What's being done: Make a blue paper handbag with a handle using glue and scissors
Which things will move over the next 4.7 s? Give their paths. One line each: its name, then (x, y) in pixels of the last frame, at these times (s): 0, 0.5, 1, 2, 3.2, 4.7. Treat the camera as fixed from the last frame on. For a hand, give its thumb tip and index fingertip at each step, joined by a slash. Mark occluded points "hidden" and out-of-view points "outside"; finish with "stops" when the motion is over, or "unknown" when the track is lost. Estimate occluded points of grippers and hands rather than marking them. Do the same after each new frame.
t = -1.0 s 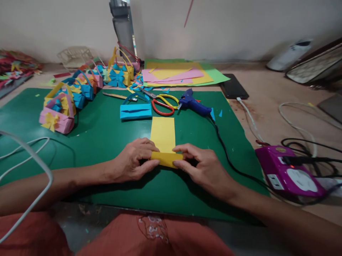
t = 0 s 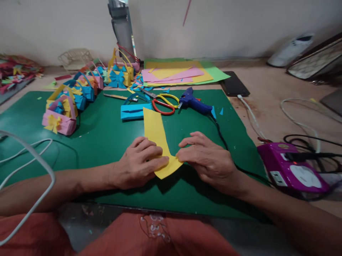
yellow paper strip: (159, 144) (151, 146) (151, 143) (155, 145) stops
left hand: (159, 165)/(167, 159) (165, 165)/(161, 168) (169, 158)/(161, 166) (165, 153)/(162, 160) stops
right hand: (187, 154)/(180, 163) (185, 167)/(182, 171) (180, 160)/(185, 166) (187, 166)/(183, 160) (186, 178)/(185, 160) (187, 174)/(185, 161)

